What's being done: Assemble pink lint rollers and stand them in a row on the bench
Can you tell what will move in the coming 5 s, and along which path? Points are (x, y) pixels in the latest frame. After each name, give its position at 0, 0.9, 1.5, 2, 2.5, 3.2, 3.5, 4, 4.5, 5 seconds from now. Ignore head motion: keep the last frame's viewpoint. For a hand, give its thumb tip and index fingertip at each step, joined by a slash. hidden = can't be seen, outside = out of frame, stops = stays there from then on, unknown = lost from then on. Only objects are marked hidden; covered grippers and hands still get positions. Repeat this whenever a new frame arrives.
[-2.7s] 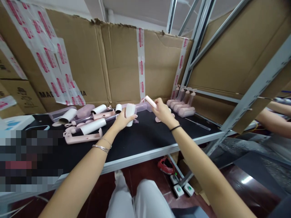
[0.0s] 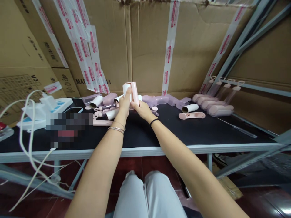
white adhesive roll: (127, 92) (129, 95) (134, 98) (134, 99) (136, 100) (139, 102) (140, 102) (140, 102) stops
pink roller frame: (135, 94) (136, 96) (140, 98) (140, 99) (142, 99) (145, 101) (146, 101) (146, 101) (147, 100) (149, 100)
pink handle with heart loop: hidden hidden (152, 112) (152, 111) (168, 96) (167, 97) (168, 98) (169, 97) (170, 96) (171, 96)
pink roller frame: (192, 115) (192, 115) (190, 115) (183, 113) stops
left hand: (131, 87)/(133, 95) (131, 89)/(135, 96) (139, 93)/(138, 96) (138, 93)/(137, 97) unknown
right hand: (131, 103)/(132, 107) (139, 97)/(140, 103) (192, 118)/(188, 114) (158, 107)/(156, 105) (158, 97)/(162, 95) (157, 100)/(163, 96) (160, 96)/(163, 96) stops

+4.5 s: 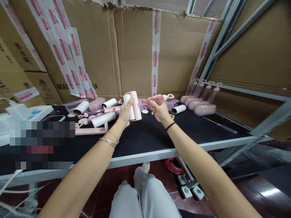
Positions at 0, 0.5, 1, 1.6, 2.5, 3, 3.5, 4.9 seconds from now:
white adhesive roll: (129, 107) (130, 106) (196, 97) (178, 98) (148, 99) hidden hidden (140, 101)
pink roller frame: (135, 105) (138, 104) (201, 90) (182, 92) (151, 93) (154, 94) (137, 98) (145, 98)
pink handle with heart loop: (157, 100) (158, 99) (232, 78) (205, 78) (165, 78) (139, 88) (138, 85) (162, 95)
translucent purple roller cover: hidden hidden (139, 104) (139, 104) (139, 104) (139, 104) (135, 108) (135, 101)
left hand: (134, 97)/(135, 102) (135, 97)/(134, 100) (140, 101)/(139, 103) (143, 105)/(140, 106) (131, 109)/(130, 104) (132, 111)/(132, 107) (139, 116)/(139, 106) (135, 102)/(135, 99)
right hand: (150, 101)/(153, 100) (148, 101)/(151, 99) (216, 83)/(224, 78) unknown

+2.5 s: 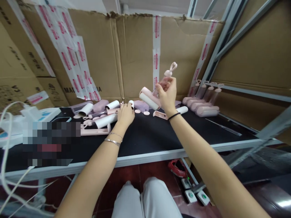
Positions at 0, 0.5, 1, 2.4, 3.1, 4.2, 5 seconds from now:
white adhesive roll: (148, 101) hidden hidden (141, 102) (220, 99) hidden hidden
pink roller frame: (151, 96) (155, 96) (138, 100) (146, 100) (222, 92) (219, 112) (219, 112)
pink handle with heart loop: (165, 81) (140, 90) (139, 88) (162, 97) (248, 75) (229, 100) (229, 100)
translucent purple roller cover: (141, 106) (141, 106) (137, 109) (136, 103) (221, 100) (219, 117) (219, 117)
clear-handled screwdriver: (225, 128) (225, 128) (225, 128) (225, 128) (225, 128) hidden (203, 127)
left hand: (132, 110)/(132, 105) (134, 113)/(134, 109) (141, 117)/(140, 107) (136, 104)/(136, 101) (140, 104)/(136, 100) (140, 106)/(138, 102) (143, 108)/(142, 104)
right hand: (157, 85)/(162, 78) (142, 95)/(137, 90) (138, 94)/(136, 88) (156, 93)/(162, 95) (232, 83)/(235, 77) (219, 118)/(215, 117) (202, 127)/(200, 126)

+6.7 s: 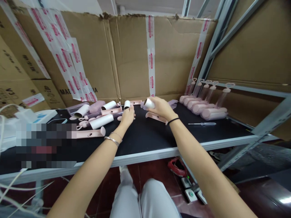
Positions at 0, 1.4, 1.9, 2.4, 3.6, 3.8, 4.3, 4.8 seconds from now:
white adhesive roll: (150, 104) (137, 116) (135, 115) (135, 115) (143, 104) (144, 106) (134, 108) (131, 110)
round pink end cap: (120, 118) (120, 118) hidden hidden (131, 105) (133, 107) hidden hidden
left hand: (133, 106)/(136, 112) (140, 110)/(140, 106) (131, 105)/(133, 101) (125, 119)/(125, 119) (136, 111)/(133, 101) (138, 112)/(134, 105) (140, 113)/(133, 110) (138, 112)/(132, 110)

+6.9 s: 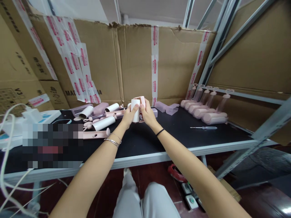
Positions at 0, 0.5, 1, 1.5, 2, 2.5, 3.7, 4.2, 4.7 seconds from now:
pink roller frame: (143, 106) (135, 104) (130, 104) (129, 105) (133, 106) (130, 107) hidden hidden (132, 106)
white adhesive roll: (135, 110) (128, 106) (123, 105) (124, 106) (127, 107) (125, 107) hidden hidden (129, 106)
translucent purple roller cover: (153, 113) (153, 113) (153, 113) (153, 113) (153, 113) (143, 114) (152, 117) stops
pink handle with heart loop: hidden hidden hidden hidden hidden hidden hidden (97, 119) (92, 87)
left hand: (138, 103)/(139, 106) (131, 101)/(132, 107) (125, 100)/(126, 106) (126, 100)/(127, 107) (127, 100)/(131, 106) (122, 100)/(129, 105) unknown
right hand: (141, 104)/(139, 102) (133, 103)/(133, 109) (128, 105)/(129, 111) (127, 106)/(127, 111) (132, 107)/(131, 111) (144, 109)/(142, 103) (93, 118)/(92, 119) (94, 121)/(92, 117) (93, 92)/(92, 87)

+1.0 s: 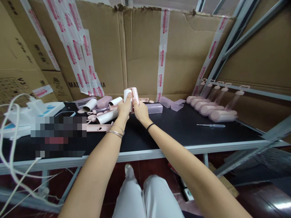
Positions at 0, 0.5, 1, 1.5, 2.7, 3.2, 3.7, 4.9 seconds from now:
pink handle with heart loop: hidden hidden hidden hidden hidden (100, 112) (96, 77) (154, 96)
right hand: (133, 99)/(133, 106) (132, 99)/(132, 105) (136, 101)/(135, 106) (149, 103)/(147, 97) (97, 111)/(96, 112) (97, 114)/(96, 110) (97, 83)/(96, 78) (152, 92)/(154, 93)

